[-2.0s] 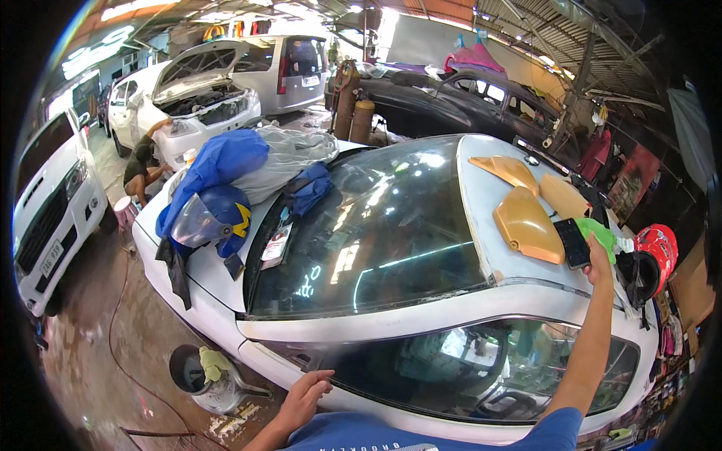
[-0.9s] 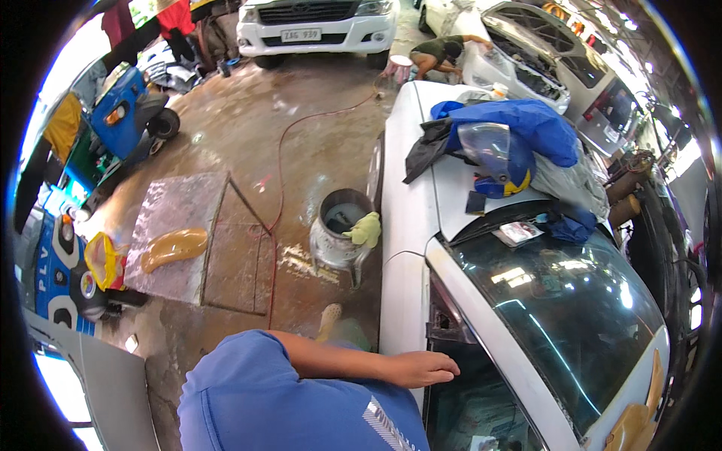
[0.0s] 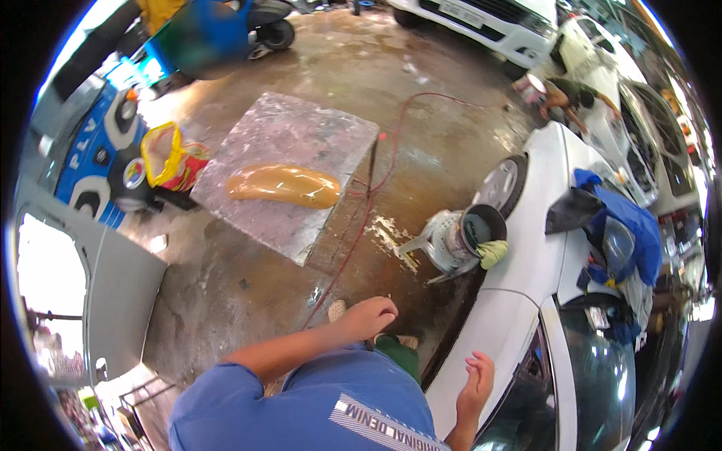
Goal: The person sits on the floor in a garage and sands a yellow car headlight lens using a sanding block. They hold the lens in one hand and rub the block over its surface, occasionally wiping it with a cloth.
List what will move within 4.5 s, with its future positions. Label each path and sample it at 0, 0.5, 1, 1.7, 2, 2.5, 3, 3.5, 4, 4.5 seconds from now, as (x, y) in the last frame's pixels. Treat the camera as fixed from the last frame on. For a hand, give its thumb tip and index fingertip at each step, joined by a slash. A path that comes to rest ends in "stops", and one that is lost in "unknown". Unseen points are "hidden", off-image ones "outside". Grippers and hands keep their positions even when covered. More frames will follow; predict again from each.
folded dark sandpaper sheet: hidden hidden hidden hidden hidden (478, 225) (478, 200) (477, 195) (488, 193) (502, 198)
left hand: (393, 319)/(395, 316) (377, 292)/(378, 291) (414, 250)/(410, 250) (416, 274)/(407, 275) (425, 251)/(416, 255) (446, 209)/(442, 211) (476, 187)/(475, 194) (467, 178)/(464, 178) (480, 179)/(479, 175) (501, 191)/(483, 179)
right hand: (475, 369)/(471, 364) (441, 315)/(448, 307) (468, 243)/(464, 240) (436, 259)/(436, 261) (448, 246)/(447, 250) (490, 223)/(489, 224) (489, 204)/(487, 204) (492, 204)/(488, 197) (500, 212)/(493, 205) (510, 206)/(509, 205)

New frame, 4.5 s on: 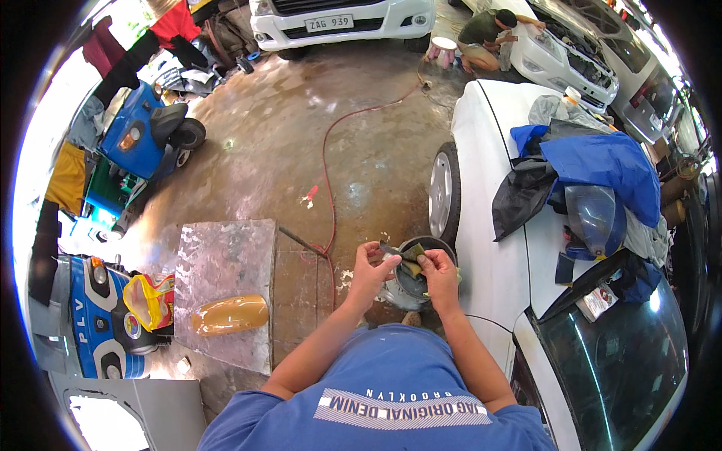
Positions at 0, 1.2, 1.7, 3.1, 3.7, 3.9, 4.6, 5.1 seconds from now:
folded dark sandpaper sheet: (406, 255) (428, 245) hidden hidden hidden hidden hidden hidden
small black sandpaper piece: hidden hidden hidden (435, 264) (437, 259) (433, 258) (356, 298) (291, 382)
left hand: (395, 255)/(378, 243) (389, 272)/(384, 251) (347, 351)/(342, 346) (407, 273)/(411, 274) (421, 285)/(406, 277) (425, 284)/(416, 279) (361, 317)/(352, 309) (291, 379)/(283, 375)
right hand: (420, 258)/(420, 257) (441, 256)/(442, 255) (406, 291)/(411, 289) (434, 272)/(431, 266) (441, 261)/(438, 263) (439, 259)/(439, 260) (363, 297)/(360, 281) (278, 383)/(268, 361)

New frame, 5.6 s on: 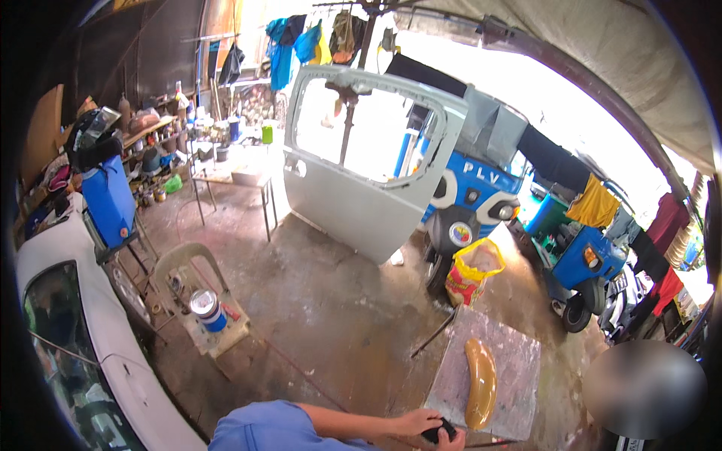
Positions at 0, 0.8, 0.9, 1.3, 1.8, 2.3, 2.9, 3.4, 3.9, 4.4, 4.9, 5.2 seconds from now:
small black sandpaper piece: (440, 431) (427, 433) (428, 433) (416, 435) (415, 447) outside outside outside outside outside (448, 450) (460, 450)
left hand: (442, 425)/(441, 424) (423, 433)/(426, 433) (424, 434)/(425, 433) (416, 427)/(419, 427) (420, 436)/(421, 438) (416, 444)/(416, 443) outside outside outside outside (446, 450)/(450, 449) outside
right hand: (442, 429)/(449, 425) (432, 436)/(440, 432) (431, 435)/(440, 432) (418, 439)/(421, 436) (423, 450)/(420, 449) outside outside outside outside outside unknown

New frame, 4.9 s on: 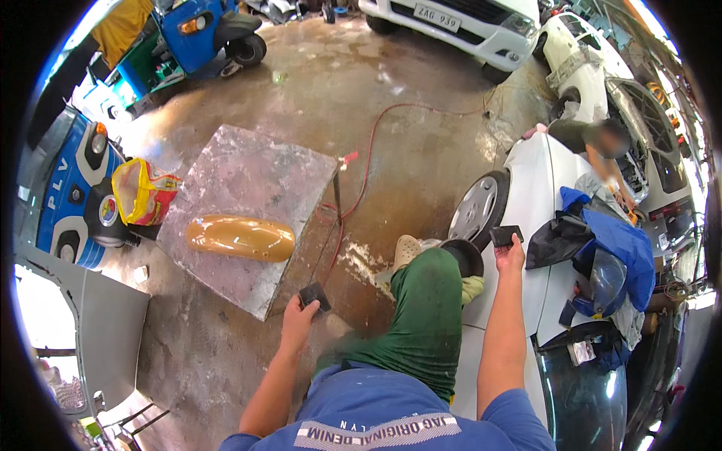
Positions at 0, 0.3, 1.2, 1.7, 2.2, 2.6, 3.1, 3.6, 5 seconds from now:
glossy yellow curved fender: (240, 237) (240, 237) (240, 237) (240, 237) (240, 237) (235, 238) (231, 234) (236, 233) (275, 292)
small black sandpaper piece: (314, 299) (315, 286) (343, 285) (352, 284) hidden hidden hidden hidden hidden
black sanding block: (505, 236) (446, 209) (351, 288) (356, 283) (367, 290) (372, 296) (372, 290) (372, 287) (294, 274)
left hand: (313, 304)/(312, 294) (318, 293)/(320, 283) (339, 287)/(342, 285) (347, 291)/(349, 283) (275, 262)/(279, 264) (264, 247)/(268, 251) (260, 235)/(258, 239) (248, 244)/(246, 237) (264, 316)/(274, 303)
right hand: (510, 231)/(506, 230) (447, 206)/(446, 201) (352, 292)/(355, 278) (354, 292)/(355, 271) (360, 293)/(361, 279) (364, 298)/(365, 286) (365, 291)/(367, 280) (364, 283)/(364, 277) (285, 260)/(280, 263)

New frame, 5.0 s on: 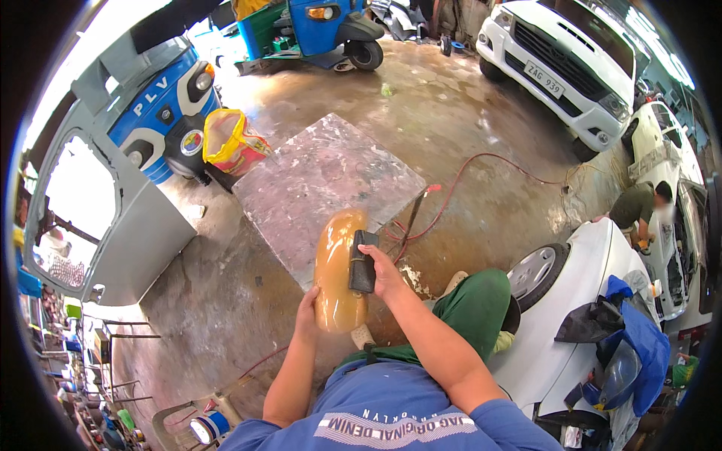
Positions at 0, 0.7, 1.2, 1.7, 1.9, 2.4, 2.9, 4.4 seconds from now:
glossy yellow curved fender: (340, 271) (338, 269) (328, 260) (396, 218) (417, 205) (422, 201) (347, 208) (345, 217)
black sanding block: (363, 262) (349, 256) (424, 241) (481, 320) (471, 325) (481, 316) (487, 273) (439, 258)
left hand: (316, 288)/(329, 282) (285, 290)/(305, 277) (279, 287)/(285, 271) (342, 240)/(337, 224) (371, 228)/(357, 214) (373, 230)/(359, 215) (294, 263)/(298, 244) (297, 253)/(306, 238)
right hand: (362, 247)/(355, 248) (351, 239)/(342, 240) (433, 228)/(425, 228) (486, 312)/(485, 317) (473, 318)/(476, 324) (474, 315)/(480, 320) (487, 265)/(493, 265) (435, 251)/(439, 244)

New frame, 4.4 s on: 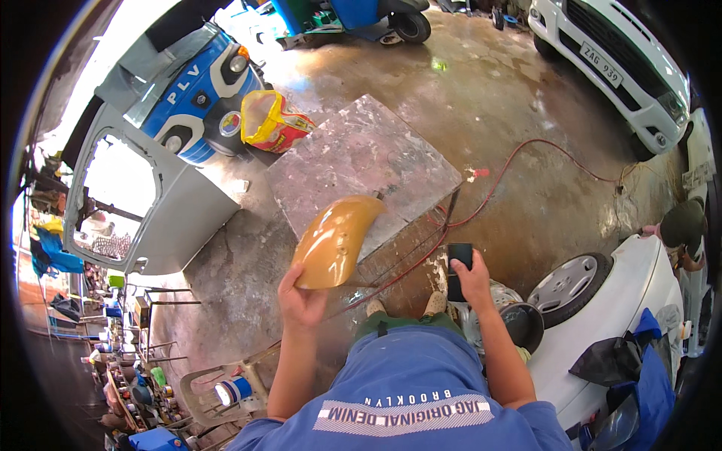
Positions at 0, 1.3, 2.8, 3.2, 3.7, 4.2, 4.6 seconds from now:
glossy yellow curved fender: (336, 239) (367, 250) (351, 257) (347, 257) (345, 256) (352, 256) (371, 254)
black sanding block: (459, 269) (381, 310) (349, 314) (347, 314) (338, 309) (360, 316) (373, 316)
left hand: (299, 264)/(311, 247) (366, 276)/(394, 272) (350, 284)/(369, 272) (343, 279)/(362, 268) (340, 279)/(361, 269) (349, 281)/(369, 270) (372, 283)/(395, 277)
right hand: (455, 262)/(462, 253) (372, 311)/(400, 286) (360, 325)/(348, 289) (361, 325)/(344, 295) (354, 323)/(337, 294) (352, 319)/(374, 290) (367, 311)/(389, 285)

